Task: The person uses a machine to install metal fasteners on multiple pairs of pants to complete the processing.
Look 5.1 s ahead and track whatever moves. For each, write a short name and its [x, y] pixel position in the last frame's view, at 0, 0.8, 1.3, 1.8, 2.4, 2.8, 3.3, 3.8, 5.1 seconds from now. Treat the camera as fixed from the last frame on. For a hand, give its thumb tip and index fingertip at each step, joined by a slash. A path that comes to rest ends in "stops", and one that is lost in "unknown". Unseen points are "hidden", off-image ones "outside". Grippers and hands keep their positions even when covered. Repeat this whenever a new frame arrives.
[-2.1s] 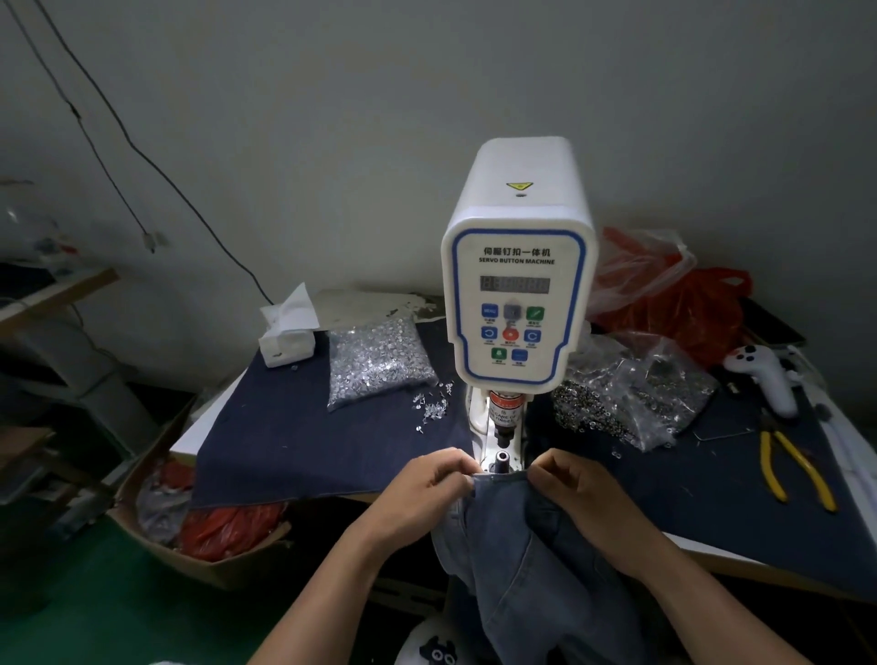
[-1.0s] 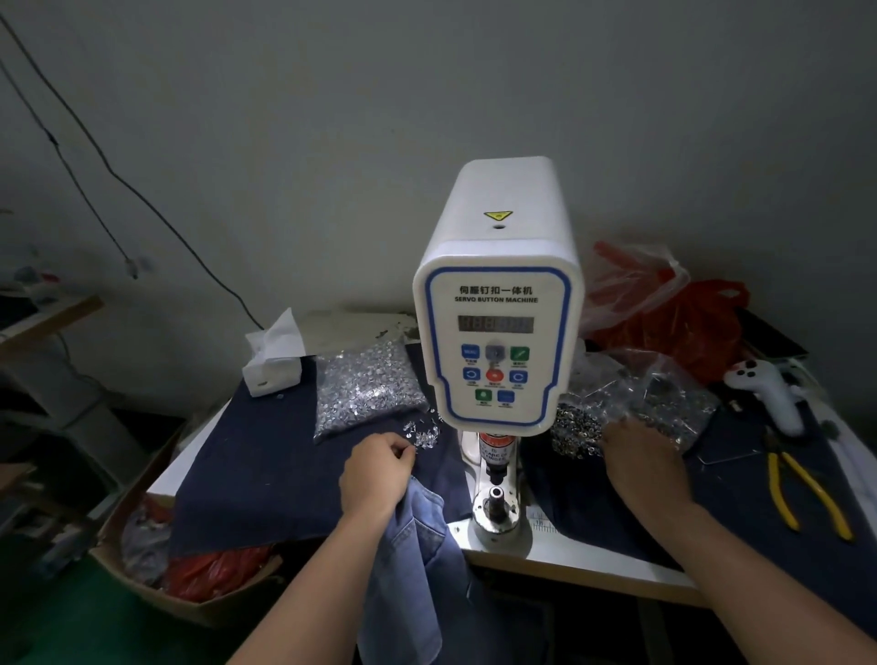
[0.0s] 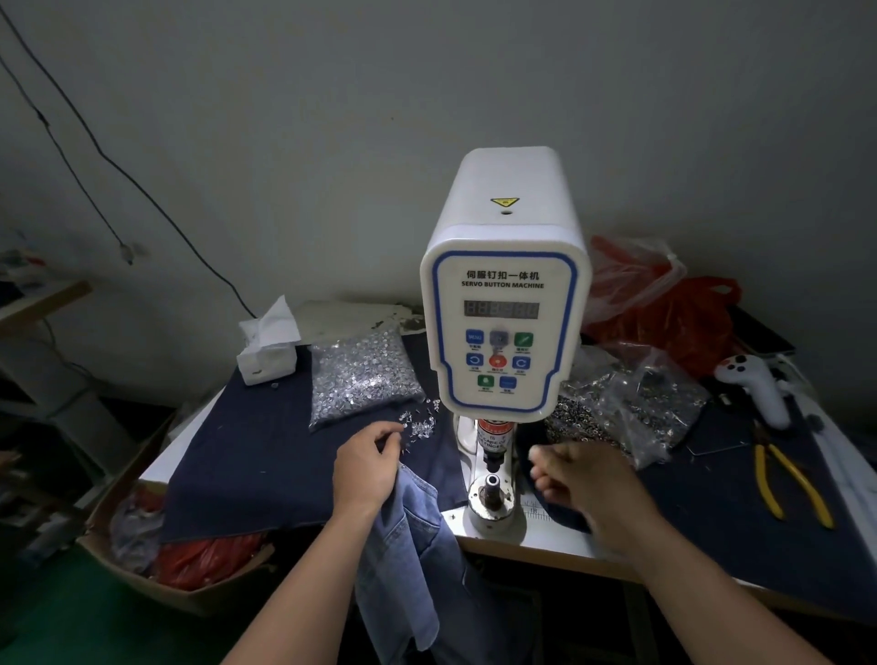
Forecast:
blue denim jeans: [418, 569] [429, 602] [436, 604] [439, 611] [478, 615] [471, 615] [471, 610] [466, 618] [467, 631]
small metal rivet cap: [533, 451] [525, 464] [509, 473] [493, 483] [492, 483] [493, 486] [489, 478] [490, 478] [497, 473]
left hand: [396, 434]/[404, 426] [408, 474]/[413, 469] [411, 462]/[417, 458] [446, 472]/[451, 468] [496, 489]/[490, 487] [497, 489]/[490, 493] [492, 482]/[484, 492] [491, 486]/[482, 490] [462, 479]/[458, 493]
right hand: [534, 452]/[532, 469] [521, 460]/[519, 468] [574, 458]/[570, 465] [488, 491]/[491, 480] [487, 499]/[511, 500] [488, 501]/[512, 501] [487, 478]/[517, 501] [493, 481]/[506, 496] [493, 474]/[494, 482]

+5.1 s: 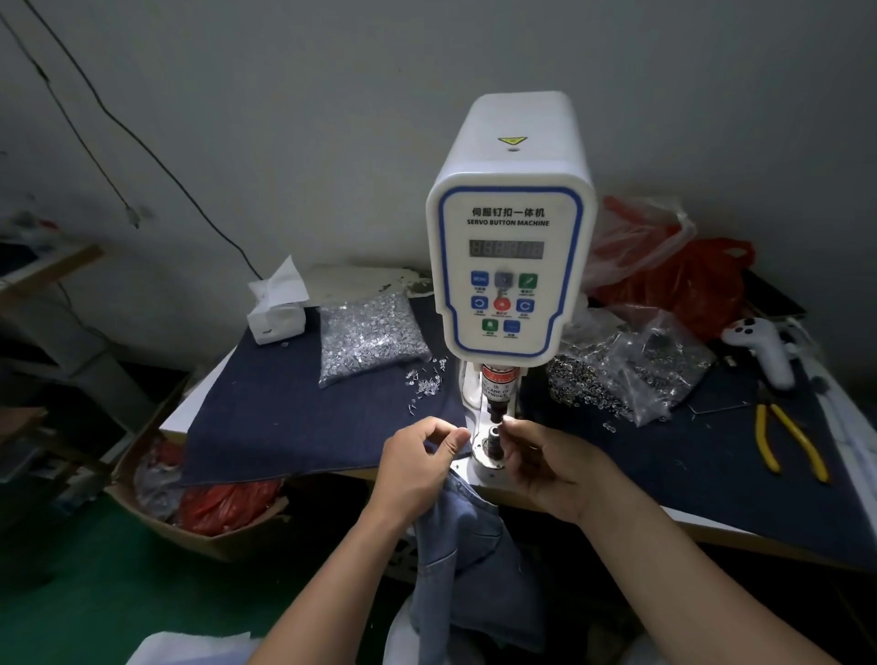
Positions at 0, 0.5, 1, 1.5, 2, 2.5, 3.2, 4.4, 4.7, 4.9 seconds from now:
blue denim jeans: [469, 565] [462, 569] [456, 567] [419, 540] [442, 544] [507, 570] [481, 570] [484, 564] [498, 570] [511, 588]
small silver tack: hidden hidden hidden hidden hidden [494, 444] [497, 426] hidden hidden hidden
left hand: [466, 430]/[463, 442] [461, 430]/[457, 442] [447, 426]/[443, 440] [403, 406]/[403, 408] [409, 409]/[417, 416] [491, 438]/[504, 460] [460, 432]/[471, 459] [456, 408]/[468, 437] [469, 405]/[480, 425] [511, 489]/[502, 485]
right hand: [497, 425]/[497, 432] [497, 423]/[492, 429] [497, 420]/[490, 427] [514, 421]/[495, 431] [545, 431]/[527, 442] [499, 456]/[497, 451] [500, 427]/[503, 428] [502, 463]/[501, 466] [504, 507]/[514, 502] [514, 488]/[513, 485]

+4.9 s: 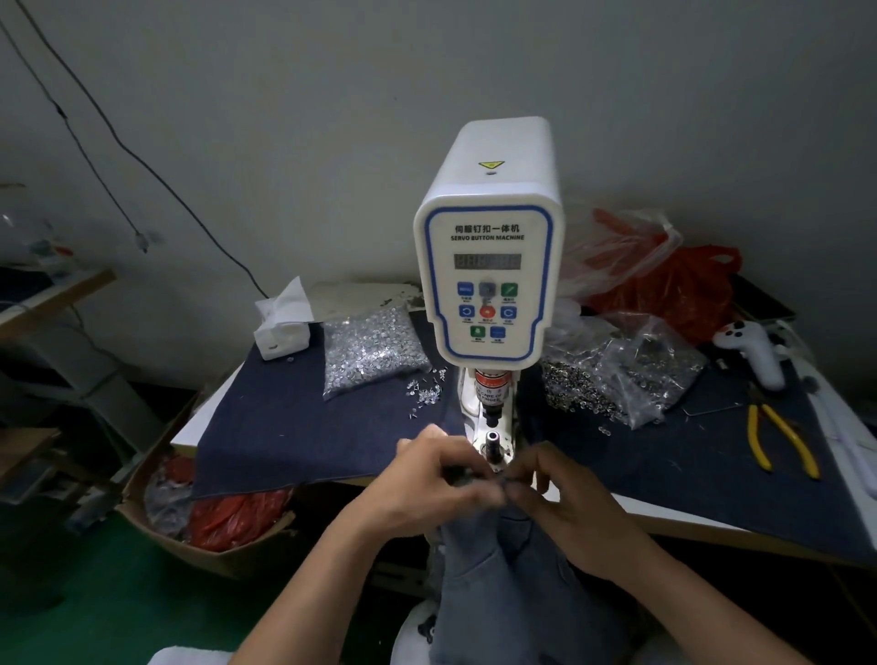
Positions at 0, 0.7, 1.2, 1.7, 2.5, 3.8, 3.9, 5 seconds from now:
blue denim jeans: [507, 583] [529, 575] [527, 545] [520, 525] [525, 528] [524, 528] [525, 530] [445, 549]
left hand: [504, 488]/[496, 485] [470, 484]/[457, 485] [462, 453]/[452, 459] [464, 431]/[453, 450] [461, 431]/[459, 453] [462, 431]/[458, 453] [462, 430]/[460, 453] [399, 437]/[412, 431]
right hand: [509, 488]/[507, 485] [520, 505]/[527, 495] [523, 450]/[521, 461] [529, 434]/[528, 448] [532, 438]/[521, 447] [533, 441]/[522, 453] [533, 440]/[525, 452] [603, 401]/[604, 404]

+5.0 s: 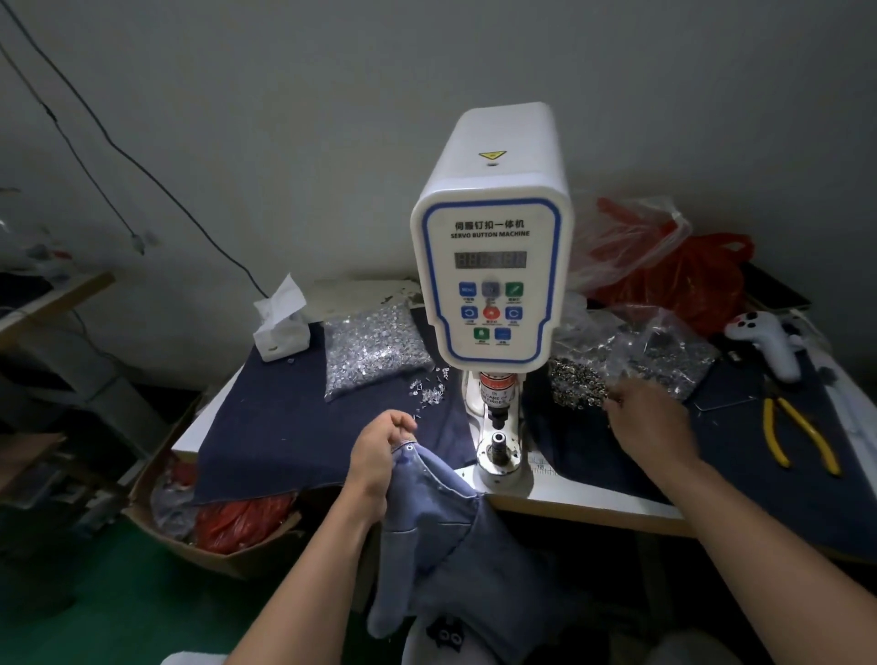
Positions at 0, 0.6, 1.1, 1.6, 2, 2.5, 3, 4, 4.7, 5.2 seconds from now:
blue denim jeans: [452, 555] [440, 544] [441, 547] [437, 548] [441, 546] [442, 557] [498, 584] [483, 580] [496, 568] [549, 567]
small metal rivet cap: hidden [602, 390] [530, 430] [501, 429] [501, 427] hidden hidden hidden hidden hidden
small silver tack: hidden hidden hidden hidden hidden [456, 435] [498, 457] [498, 435] hidden hidden
left hand: [402, 440]/[415, 433] [414, 407]/[411, 415] [406, 413]/[410, 412] [403, 415]/[410, 412] [401, 416]/[410, 415] [455, 442]/[458, 436] [502, 466]/[516, 464] [466, 446]/[480, 461] [455, 405]/[468, 431] [462, 464]/[461, 467]
right hand: [612, 398]/[613, 401] [606, 391]/[599, 392] [528, 430]/[525, 433] [499, 439]/[498, 439] [502, 429]/[497, 434] [514, 439]/[511, 450] [503, 466]/[500, 462] [501, 434]/[505, 437] [520, 529]/[531, 527] [518, 478]/[521, 480]

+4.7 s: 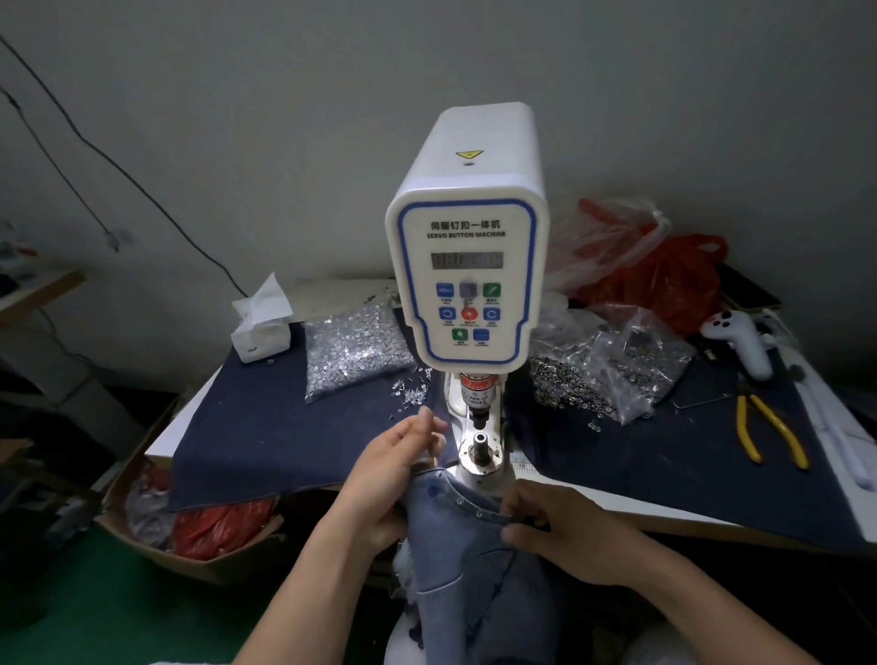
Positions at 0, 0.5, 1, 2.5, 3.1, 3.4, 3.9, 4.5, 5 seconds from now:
blue denim jeans: [477, 569] [529, 566] [518, 545] [513, 543] [520, 546] [503, 559] [500, 547] [511, 580] [542, 551]
left hand: [436, 405]/[449, 432] [443, 465]/[442, 468] [444, 438]/[437, 460] [444, 437]/[444, 453] [447, 435]/[444, 452] [448, 470]/[441, 459] [407, 461]/[431, 462] [410, 496]/[454, 485] [460, 509]/[454, 528]
right hand: [501, 528]/[512, 527] [499, 478]/[502, 479] [501, 450]/[496, 451] [511, 442]/[495, 441] [510, 442]/[492, 440] [511, 474]/[492, 463] [540, 448]/[520, 435] [522, 476]/[500, 459] [588, 456]/[547, 433]

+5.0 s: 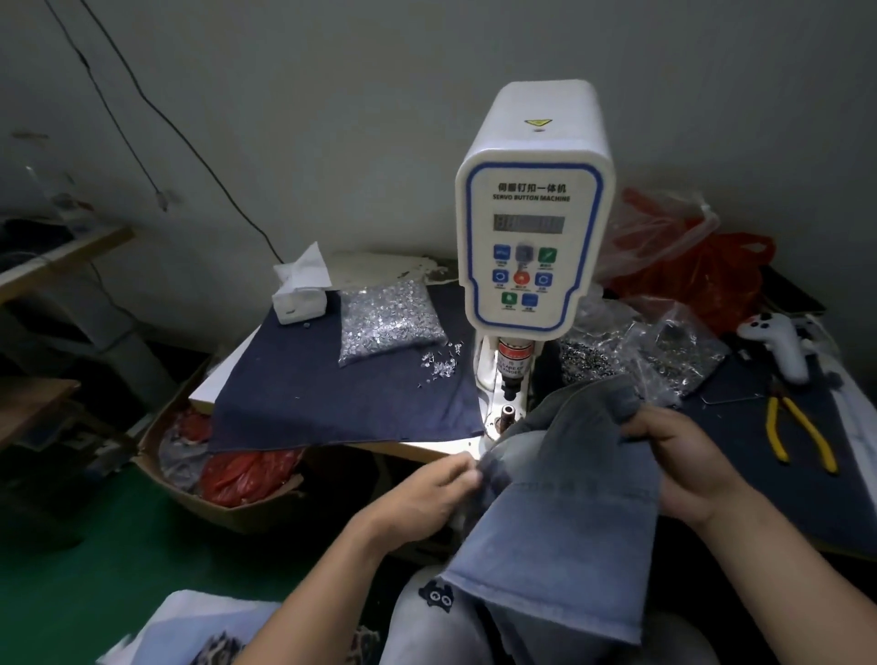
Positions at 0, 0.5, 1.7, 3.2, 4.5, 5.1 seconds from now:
blue denim jeans: [562, 518] [538, 536] [545, 528] [518, 579] [508, 580] [516, 575]
left hand: [484, 474]/[477, 491] [479, 378]/[482, 401] [561, 533]/[526, 473] [495, 469]/[516, 423] [503, 449]/[494, 465] [483, 439]/[483, 444]
right hand: [616, 434]/[575, 410] [552, 517]/[534, 423] [579, 381]/[582, 383] [493, 483]/[482, 422] [573, 473]/[551, 481] [548, 481]/[536, 485]

